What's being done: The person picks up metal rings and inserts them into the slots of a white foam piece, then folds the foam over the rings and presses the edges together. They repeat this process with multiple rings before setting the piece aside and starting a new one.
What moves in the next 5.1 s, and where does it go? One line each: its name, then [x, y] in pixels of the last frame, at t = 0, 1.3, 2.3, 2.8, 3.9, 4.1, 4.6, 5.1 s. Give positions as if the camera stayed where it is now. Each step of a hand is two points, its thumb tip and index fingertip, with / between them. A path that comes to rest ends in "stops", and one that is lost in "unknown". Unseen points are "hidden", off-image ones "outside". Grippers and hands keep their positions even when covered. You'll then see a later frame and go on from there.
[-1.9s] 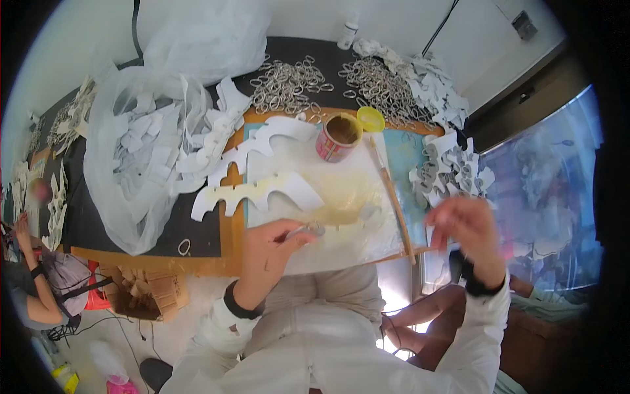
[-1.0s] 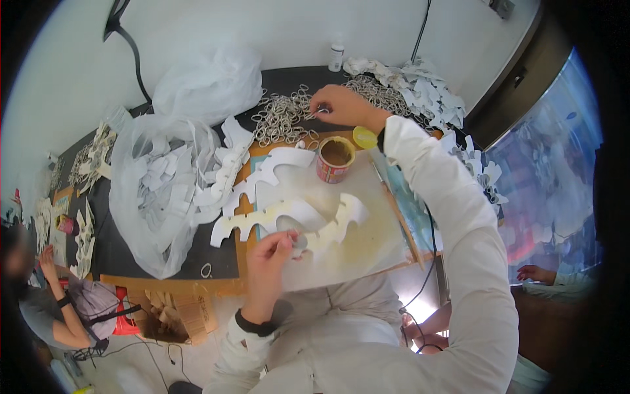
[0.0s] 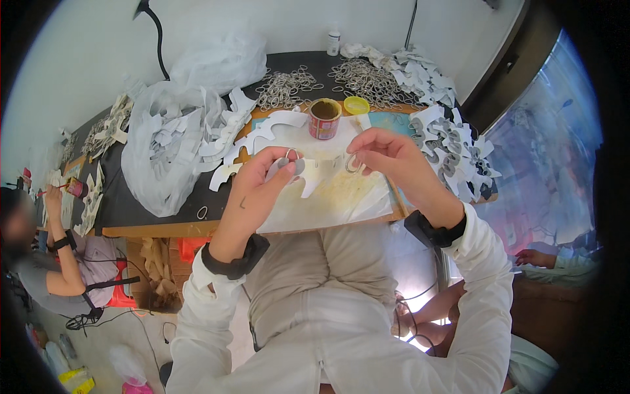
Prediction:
white notched foam piece: [315, 169] [307, 191] [339, 182] [316, 209] [348, 197] [336, 238] [329, 225] [332, 231]
oval metal ring: [352, 164] [316, 179] [323, 208] [320, 210] hidden hidden [334, 222] [333, 218]
left hand: [295, 163]/[297, 157] [302, 183]/[293, 173] [294, 211]/[300, 202] [307, 214]/[304, 200] [329, 230]/[329, 230] [329, 227]/[331, 228] [326, 221]/[326, 220] [328, 219]/[327, 222]
right hand: [358, 159]/[352, 153] [324, 172]/[317, 163] [326, 184]/[323, 174] [325, 201]/[322, 197] [347, 232]/[343, 228] [352, 238]/[345, 231] [346, 237]/[351, 232] [339, 230]/[349, 217]

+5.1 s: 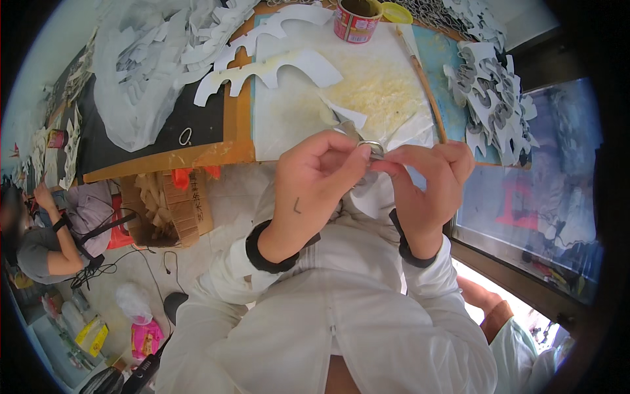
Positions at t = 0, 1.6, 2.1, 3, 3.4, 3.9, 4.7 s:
white notched foam piece: [366, 167] [365, 169] [377, 140] [369, 154] [372, 150] [376, 142] [370, 147]
oval metal ring: [370, 150] [366, 144] [366, 137] [368, 139] [372, 141] [363, 133] [365, 134]
left hand: [363, 151]/[360, 153] [359, 141]/[352, 149] [363, 142]/[343, 115] [362, 142]/[351, 141] [366, 143]/[353, 141] [368, 145]/[348, 125] [363, 139]/[355, 136]
right hand: [375, 167]/[395, 154] [382, 167]/[377, 164] [383, 182]/[372, 153] [386, 155]/[388, 147] [391, 164]/[383, 162] [389, 170]/[380, 158] [379, 164]/[391, 153]

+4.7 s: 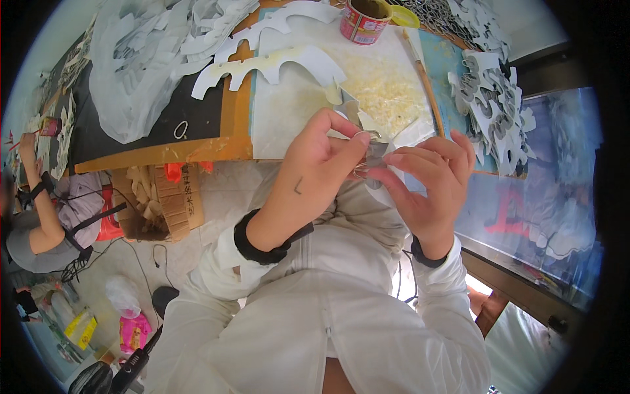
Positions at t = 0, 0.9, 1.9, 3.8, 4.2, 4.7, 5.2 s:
white notched foam piece: [372, 150] [366, 143] [372, 154] [372, 152] [378, 147] [376, 145] [386, 156]
oval metal ring: [367, 137] [371, 144] [374, 147] [377, 148] [384, 143] [378, 139] [380, 135]
left hand: [365, 141]/[356, 138] [369, 147]/[354, 147] [368, 152]/[357, 151] [373, 157]/[361, 156] [376, 150]/[363, 151] [375, 144]/[361, 144] [380, 152]/[358, 131]
right hand: [380, 168]/[394, 157] [383, 159]/[387, 147] [378, 172]/[386, 166] [392, 161]/[394, 156] [387, 173]/[392, 166] [389, 177]/[386, 160] [427, 154]/[388, 146]

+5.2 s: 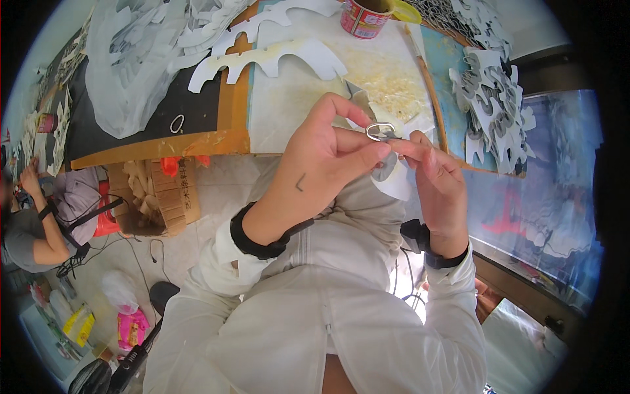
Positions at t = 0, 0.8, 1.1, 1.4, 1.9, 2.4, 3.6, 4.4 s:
white notched foam piece: [386, 153] [382, 155] [382, 153] [371, 135] [374, 125] [368, 126] [365, 125] [379, 136]
oval metal ring: [380, 131] [378, 137] [381, 138] [371, 140] [374, 130] [363, 130] hidden hidden
left hand: [380, 149]/[358, 127] [368, 152]/[359, 132] [376, 150]/[379, 141] [364, 152]/[367, 134] [374, 149]/[375, 135] [361, 132]/[367, 126] [358, 135]/[353, 139] [366, 139]/[359, 139]
right hand: [427, 151]/[388, 143] [399, 142]/[397, 127] [393, 136]/[394, 136] [382, 152]/[391, 144] [384, 141]/[396, 128] [377, 135]/[380, 124] [361, 154]/[373, 144] [376, 143]/[371, 140]

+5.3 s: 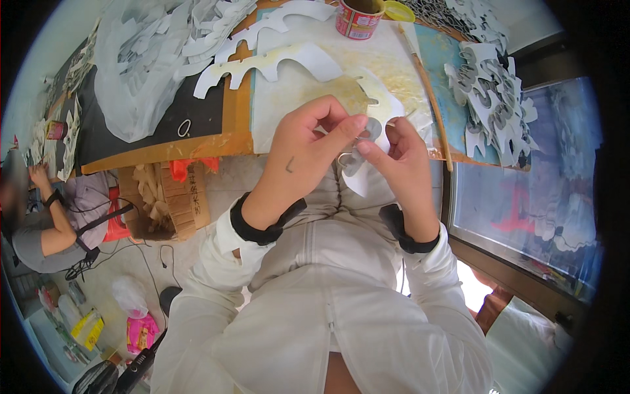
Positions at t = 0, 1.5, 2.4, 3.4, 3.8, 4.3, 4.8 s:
white notched foam piece: [376, 128] [379, 131] [388, 122] [326, 50] [301, 82] [290, 76] [328, 101]
oval metal ring: [361, 132] [365, 121] [364, 130] [285, 89] [289, 94] [295, 101] [303, 110]
left hand: [362, 123]/[350, 134] [356, 156]/[347, 152] [365, 149]/[351, 130] [295, 94]/[288, 78] [277, 115]/[273, 100] [272, 92]/[267, 81] [321, 120]/[311, 117]
right hand: [356, 143]/[364, 121] [367, 144]/[367, 142] [374, 139]/[370, 147] [462, 4]/outside [410, 2]/outside outside [412, 101]/[400, 70]

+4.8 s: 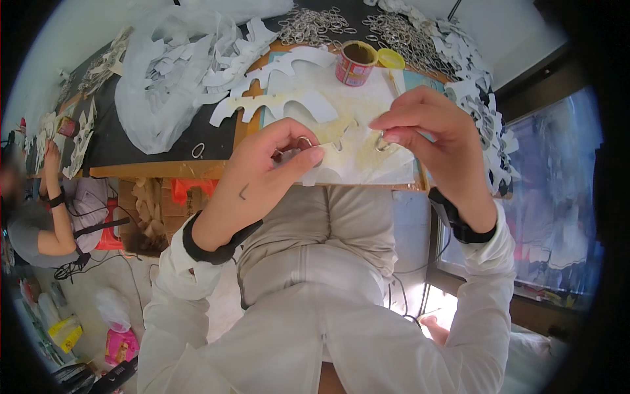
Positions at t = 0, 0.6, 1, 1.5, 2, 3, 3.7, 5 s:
white notched foam piece: [325, 138] [341, 180] [339, 182] [338, 170] [338, 177] [340, 201] [319, 218] [334, 190]
oval metal ring: [304, 144] [322, 167] [319, 164] hidden hidden [326, 194] [320, 188] [325, 193]
oval metal ring: [382, 143] [352, 176] [346, 171] [349, 192] [345, 197] [346, 196] [343, 185] [341, 172]
left hand: [318, 152]/[310, 149] [335, 181]/[329, 174] [337, 180]/[329, 169] [313, 187]/[330, 180] [324, 189]/[325, 195] [335, 202]/[344, 189] [341, 204]/[339, 196] [337, 164]/[334, 172]
right hand: [390, 138]/[381, 114] [361, 169]/[342, 126] [350, 171]/[337, 128] [359, 170]/[360, 150] [353, 178]/[356, 169] [370, 221]/[371, 208] [363, 196]/[352, 185] [370, 190]/[379, 183]

